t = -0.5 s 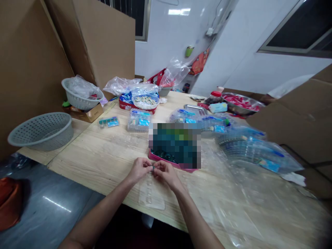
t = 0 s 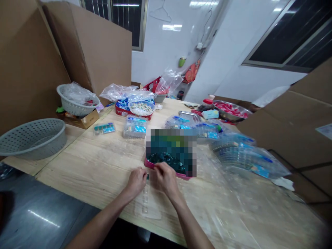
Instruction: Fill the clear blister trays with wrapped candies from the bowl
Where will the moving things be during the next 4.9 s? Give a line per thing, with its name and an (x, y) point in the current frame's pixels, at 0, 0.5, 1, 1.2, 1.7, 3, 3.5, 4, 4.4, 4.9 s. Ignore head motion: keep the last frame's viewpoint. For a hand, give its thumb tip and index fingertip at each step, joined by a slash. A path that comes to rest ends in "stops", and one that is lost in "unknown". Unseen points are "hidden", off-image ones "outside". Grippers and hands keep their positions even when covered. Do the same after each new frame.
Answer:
green wrapped candy: hidden (156, 161) (142, 186) (142, 191) (145, 185) stops
green wrapped candy: hidden hidden hidden hidden hidden hidden hidden (154, 175) (151, 181) (149, 184)
left hand: (145, 174)/(147, 179) (151, 169)/(152, 175) unknown
right hand: (156, 167)/(152, 167) (159, 160)/(156, 161) (152, 177)/(151, 179) (150, 180)/(150, 182) (151, 181)/(147, 183) (153, 189)/(150, 192) (162, 163)/(159, 164) (156, 175)/(154, 173) (153, 183)/(153, 181) (149, 188)/(153, 187)

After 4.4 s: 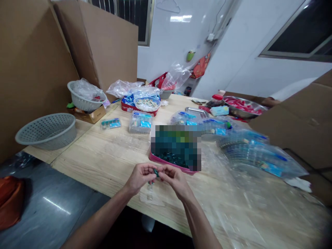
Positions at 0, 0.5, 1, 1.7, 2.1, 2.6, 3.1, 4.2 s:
green wrapped candy: (156, 172) (153, 175) (153, 180) stops
green wrapped candy: hidden hidden hidden hidden hidden hidden (159, 153) (152, 186)
left hand: (158, 176)/(159, 171) (155, 180)/(155, 173) (155, 184)/(152, 177) (146, 186)/(150, 187) (148, 188)/(154, 188) (148, 186)/(154, 187) (152, 171)/(154, 173) (150, 184)/(150, 181)
right hand: (158, 174)/(157, 172) (154, 178)/(157, 178) (155, 184)/(158, 182) (155, 189)/(155, 188) (157, 186)/(152, 189) (158, 151)/(158, 151) (160, 153)/(157, 150) (154, 185)/(157, 183)

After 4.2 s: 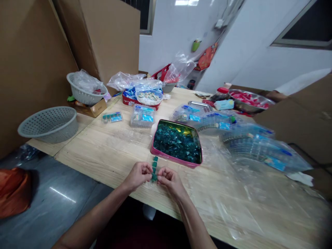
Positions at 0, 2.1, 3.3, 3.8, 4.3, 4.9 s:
clear blister tray: (155, 176) (151, 159) (143, 110) (115, 106) (112, 114) (112, 115)
clear blister pack with blue label: (144, 114) (144, 114) (144, 112) (116, 108) (112, 115) (113, 116)
green wrapped candy: (155, 159) (135, 152) (135, 104) (105, 104) hidden hidden
green wrapped candy: (155, 164) (144, 154) (140, 107) (110, 105) hidden hidden
green wrapped candy: (154, 169) (151, 156) (144, 107) (115, 105) hidden hidden
green wrapped candy: hidden (159, 158) (148, 107) (120, 104) hidden hidden
green wrapped candy: (154, 178) (167, 161) (152, 106) (123, 102) hidden hidden
left hand: (152, 176)/(152, 173) (137, 164)/(136, 150) (134, 110)/(135, 109) (105, 110)/(105, 109) (103, 113)/(102, 114) (173, 193)/(175, 183)
right hand: (156, 177)/(159, 175) (165, 163)/(163, 156) (152, 105)/(155, 107) (122, 101)/(124, 102) (114, 116)/(117, 110) (191, 185)/(188, 184)

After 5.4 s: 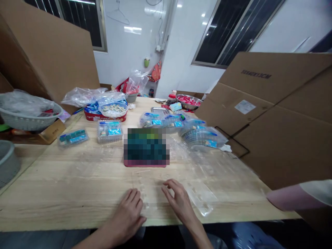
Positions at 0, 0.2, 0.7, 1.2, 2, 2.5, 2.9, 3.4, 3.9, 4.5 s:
clear blister tray: (149, 197) (137, 195) stops
green wrapped candy: hidden hidden (160, 159) (140, 177) (134, 175) stops
green wrapped candy: hidden hidden hidden hidden hidden (157, 159) (148, 166) (140, 178) (137, 179) (137, 184)
green wrapped candy: hidden hidden hidden hidden hidden hidden (144, 167) (134, 179) (131, 185) (131, 206)
left hand: (144, 217)/(144, 204) (133, 214)/(136, 205) (135, 215)/(135, 210) (141, 214)/(142, 206) (139, 214)/(141, 206) (140, 215)/(142, 206) (138, 182)/(138, 169) (137, 184)/(133, 177) (130, 186)/(133, 187) (131, 210)/(136, 208)
right hand: (164, 187)/(163, 187) (162, 164)/(160, 164) (158, 161)/(158, 159) (143, 178)/(142, 177) (155, 158)/(151, 156) (153, 159)/(151, 159) (149, 167)/(150, 164) (140, 179)/(140, 176) (138, 183)/(140, 179) (139, 185)/(135, 187)

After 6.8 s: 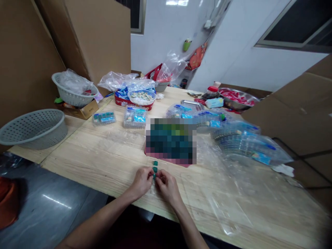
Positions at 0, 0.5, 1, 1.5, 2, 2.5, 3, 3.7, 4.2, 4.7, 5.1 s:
green wrapped candy: hidden hidden hidden (167, 162) (159, 175) (153, 180) stops
green wrapped candy: hidden hidden hidden hidden hidden hidden hidden hidden hidden (173, 152) (159, 169)
left hand: (150, 177)/(155, 178) (154, 174)/(156, 177) (154, 175)/(155, 177) (160, 161)/(160, 163) (147, 166)/(146, 170) (152, 176)/(150, 177) (155, 180)/(152, 178) (153, 181)/(154, 181) (152, 182)/(154, 185) (151, 174)/(152, 178) (159, 167)/(158, 168)
right hand: (157, 178)/(156, 179) (159, 174)/(154, 178) (173, 151)/(172, 153) (168, 162)/(168, 163) (162, 177)/(158, 176) (155, 183)/(153, 179) (156, 181)/(157, 178) (158, 182)/(156, 182) (169, 165)/(165, 167) (171, 152)/(168, 152) (162, 167)/(162, 167)

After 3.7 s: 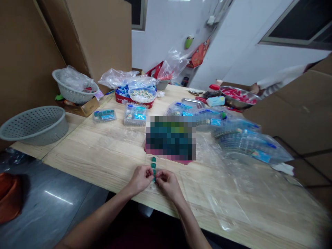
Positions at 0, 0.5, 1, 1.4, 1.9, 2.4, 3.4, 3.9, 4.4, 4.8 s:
clear blister tray: (155, 177) (155, 177) (155, 177) (155, 177) (155, 177) (155, 177) (137, 180) (141, 174) (137, 130) (137, 115)
green wrapped candy: (154, 159) (154, 159) (154, 159) (154, 159) (154, 159) (154, 159) (144, 167) (139, 165) (130, 121) (129, 113)
green wrapped candy: (153, 165) (153, 165) (153, 165) (153, 165) (153, 165) (153, 165) (141, 171) (142, 168) (134, 124) (133, 112)
green wrapped candy: (154, 171) (154, 171) (154, 171) (154, 171) (154, 171) (154, 171) (149, 170) (146, 170) (139, 127) (138, 113)
green wrapped candy: (155, 178) (153, 177) (153, 178) (153, 178) (153, 178) (153, 178) (133, 184) (146, 173) (141, 127) (142, 111)
green wrapped candy: hidden hidden (173, 149) (159, 165) (156, 170) (154, 183) (131, 190) (151, 177) (147, 132) (148, 111)
left hand: (153, 177)/(153, 178) (152, 179)/(154, 181) (151, 171)/(152, 174) (158, 164)/(157, 164) (157, 174)/(155, 169) (152, 184)/(154, 189) (125, 192)/(132, 184) (132, 176)/(130, 157) (127, 123)/(126, 121) (127, 111)/(127, 109)
right hand: (157, 179)/(156, 178) (169, 162)/(165, 164) (171, 149)/(168, 149) (162, 163)/(162, 164) (157, 172)/(159, 169) (157, 184)/(155, 187) (131, 185)/(134, 181) (155, 177)/(148, 168) (151, 136)/(143, 126) (147, 111)/(148, 110)

